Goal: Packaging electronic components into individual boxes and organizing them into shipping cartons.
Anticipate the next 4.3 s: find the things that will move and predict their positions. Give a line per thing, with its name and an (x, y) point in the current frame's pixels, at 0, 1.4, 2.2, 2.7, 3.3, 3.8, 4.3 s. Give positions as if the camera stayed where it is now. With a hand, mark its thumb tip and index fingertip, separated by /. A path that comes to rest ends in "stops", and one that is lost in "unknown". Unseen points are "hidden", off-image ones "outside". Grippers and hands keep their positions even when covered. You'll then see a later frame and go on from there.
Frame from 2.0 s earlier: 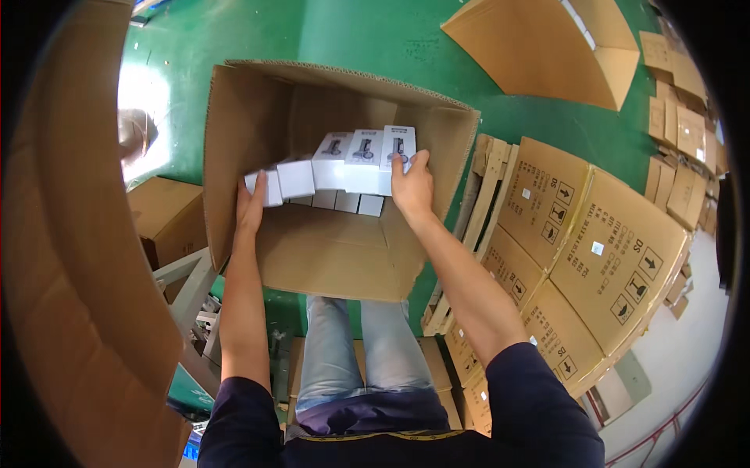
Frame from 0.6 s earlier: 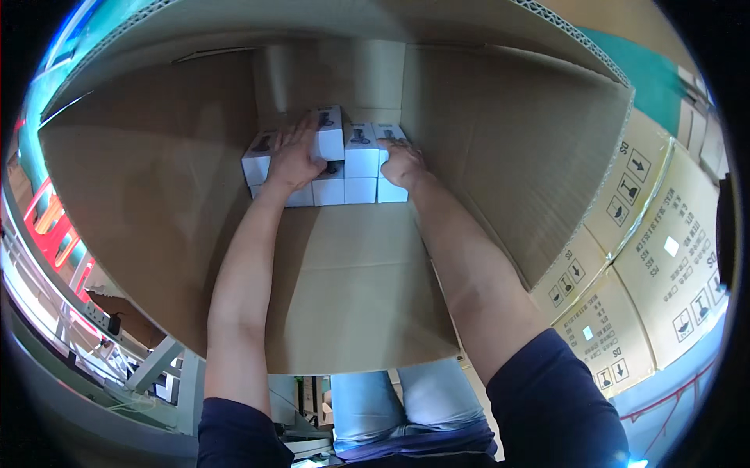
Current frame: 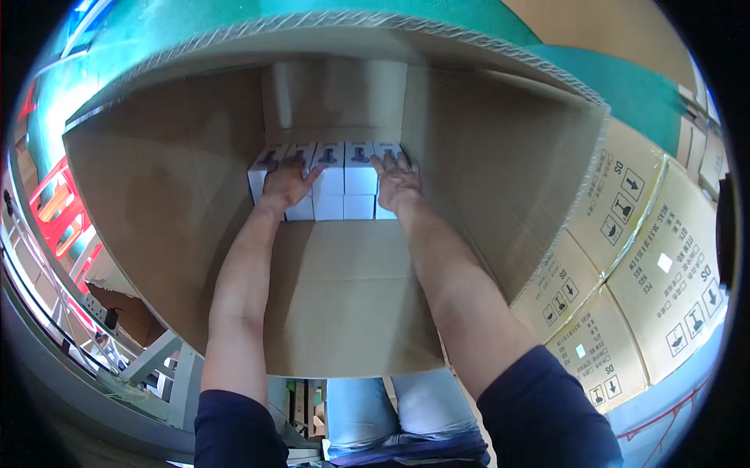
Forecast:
row of white product boxes: (329, 167) (296, 274) (296, 274) hidden hidden hidden hidden
white product box: hidden (125, 466) (125, 466) outside outside outside outside
left hand: (320, 165)/(302, 152) outside (128, 424)/(127, 419) (141, 393)/(133, 392) outside outside outside
right hand: (385, 183)/(378, 158) outside/(327, 460) unknown

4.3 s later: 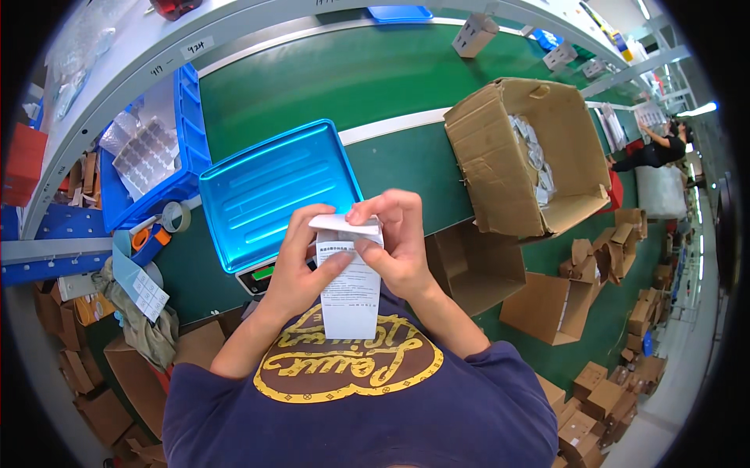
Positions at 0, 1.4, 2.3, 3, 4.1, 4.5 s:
white product box: (349, 278) (340, 279) (344, 296) (342, 294) (339, 300) (310, 271)
left hand: (348, 254)/(338, 221) (340, 270)/(298, 205) (345, 285)/(314, 219) (344, 288)/(313, 235) (331, 293)/(317, 251) (290, 244)/(279, 217)
right hand: (360, 244)/(365, 227) (349, 228)/(339, 211) (343, 260)/(344, 241) (359, 254)/(323, 249) (343, 279)/(336, 251) (353, 251)/(357, 208)

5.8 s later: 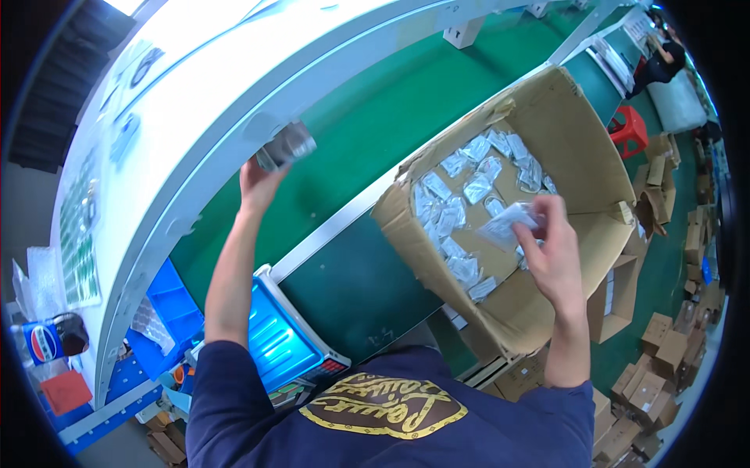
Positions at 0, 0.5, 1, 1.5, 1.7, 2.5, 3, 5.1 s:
white product box: (285, 146) (240, 305) (248, 454) (272, 467) outside (243, 352) (233, 357) (233, 357)
white product box: (463, 32) (463, 32) (463, 32) (463, 32) (463, 32) (463, 32) (463, 32) outside
small clear accessory bag: (507, 225) (246, 394) (252, 425) hidden hidden hidden hidden hidden
left hand: (292, 163)/(263, 138) (265, 295)/(212, 265) (288, 435)/(231, 414) (297, 451)/(271, 422) (295, 461)/(242, 424) (209, 355)/(190, 343) (197, 376)/(190, 369) (305, 455)/(281, 415)
right hand: (515, 235)/(524, 211) (255, 390)/(257, 403) (285, 466)/(273, 426) (276, 466)/(275, 455) (279, 459)/(268, 442) (250, 341)/(248, 320) (373, 377)/(355, 348) (322, 465)/(317, 431)

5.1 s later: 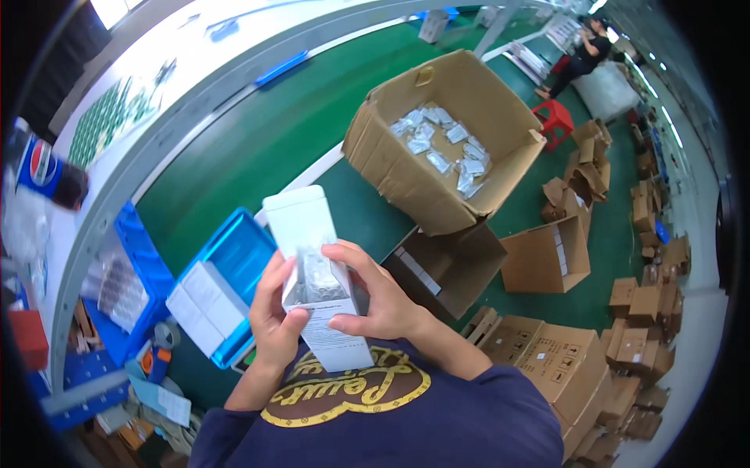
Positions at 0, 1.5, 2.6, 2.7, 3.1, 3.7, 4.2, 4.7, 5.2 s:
white product box: (322, 298) (244, 265) (231, 276) stops
left hand: (312, 311)/(285, 262) (210, 305)/(193, 290) (216, 245)/(205, 233) (223, 253)/(212, 245) (285, 224)/(281, 215) (354, 241)/(350, 229) (385, 284)/(377, 279) (457, 320)/(454, 308) (471, 299)/(463, 297)
right hand: (332, 327)/(328, 248) (234, 253)/(242, 224) (453, 169)/(459, 164) (439, 170)/(445, 166) (439, 147)/(436, 147) (452, 106)/(448, 94) (510, 266)/(512, 261) (482, 364)/(480, 362) (540, 294)/(540, 287)

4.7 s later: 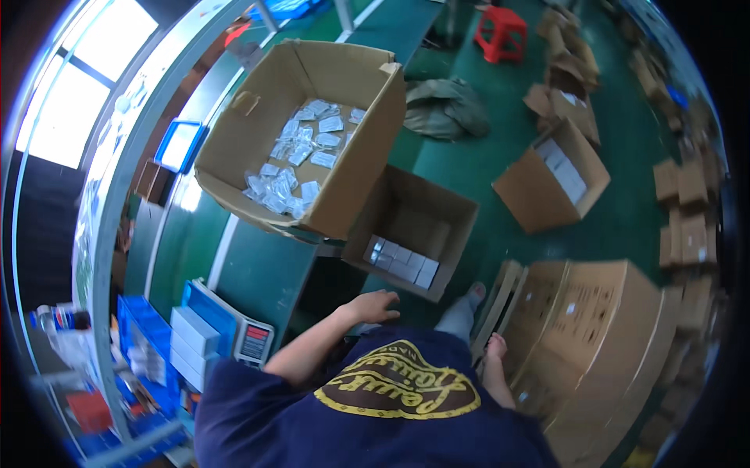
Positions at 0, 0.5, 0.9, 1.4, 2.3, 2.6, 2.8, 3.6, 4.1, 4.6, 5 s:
white product box: (254, 52) (254, 52) (254, 52) (254, 52) (254, 52) (254, 52) (254, 52) (230, 146) (212, 101) (225, 86) (272, 70)
gray-green woven sack: (445, 109) (445, 109) (445, 109) (445, 109) (440, 80) (438, 81) (436, 89) (421, 82) (409, 76) stops
left hand: (399, 314)/(398, 299) (448, 271)/(442, 271) (442, 219)/(437, 226) (438, 137)/(436, 140) (440, 94)/(440, 96) (432, 54)/(428, 54) (384, 12)/(380, 5) (219, 110)/(206, 118) (220, 106)/(209, 89) (244, 72)/(213, 46) (291, 41)/(241, 27)
right hand: (496, 335)/(494, 333) (533, 235)/(530, 227) (520, 185)/(514, 184) (506, 110)/(503, 112) (417, 92)/(413, 94) (440, 110)/(435, 114) (431, 108)/(430, 111) (411, 48)/(405, 50) (317, 108)/(316, 117) (333, 118)/(325, 124) (267, 1)/outside

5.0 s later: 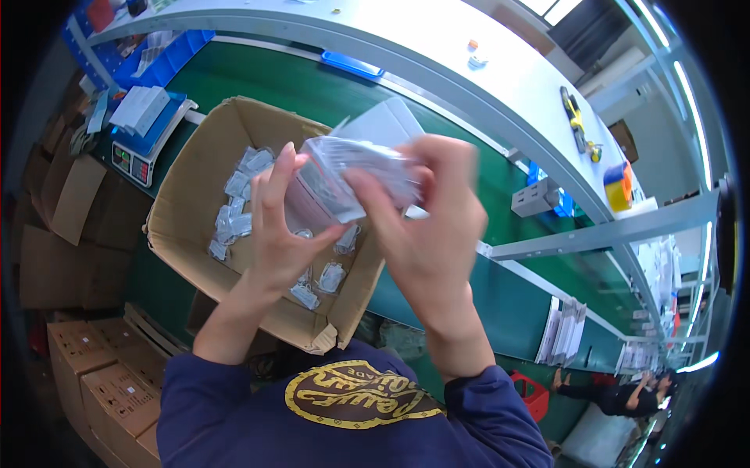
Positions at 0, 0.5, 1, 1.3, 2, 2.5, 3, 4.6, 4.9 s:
white product box: (332, 187) (322, 225) (363, 245) (373, 319) (388, 340) (270, 217) (174, 148) hidden hidden
white product box: (534, 199) (534, 199) (534, 199) (534, 199) (534, 199) (534, 199) (534, 199) (232, 259) (248, 264)
small clear accessory bag: (366, 170) (339, 224) (364, 238) (377, 300) hidden hidden hidden hidden hidden
left hand: (339, 222)/(288, 148) (343, 261)/(297, 174) (361, 303)/(291, 209) (354, 334)/(358, 267) (373, 340)/(377, 281) (218, 191)/(217, 169) (174, 139)/(172, 138) (216, 249)/(202, 223) (264, 268)/(213, 234)
right hand: (364, 184)/(405, 160) (346, 233)/(341, 201) (346, 327)/(415, 201) (374, 355)/(411, 272) (405, 316)/(389, 293) (412, 270)/(421, 242) (428, 231)/(431, 210) (306, 243)/(300, 237) (316, 229)/(311, 226)

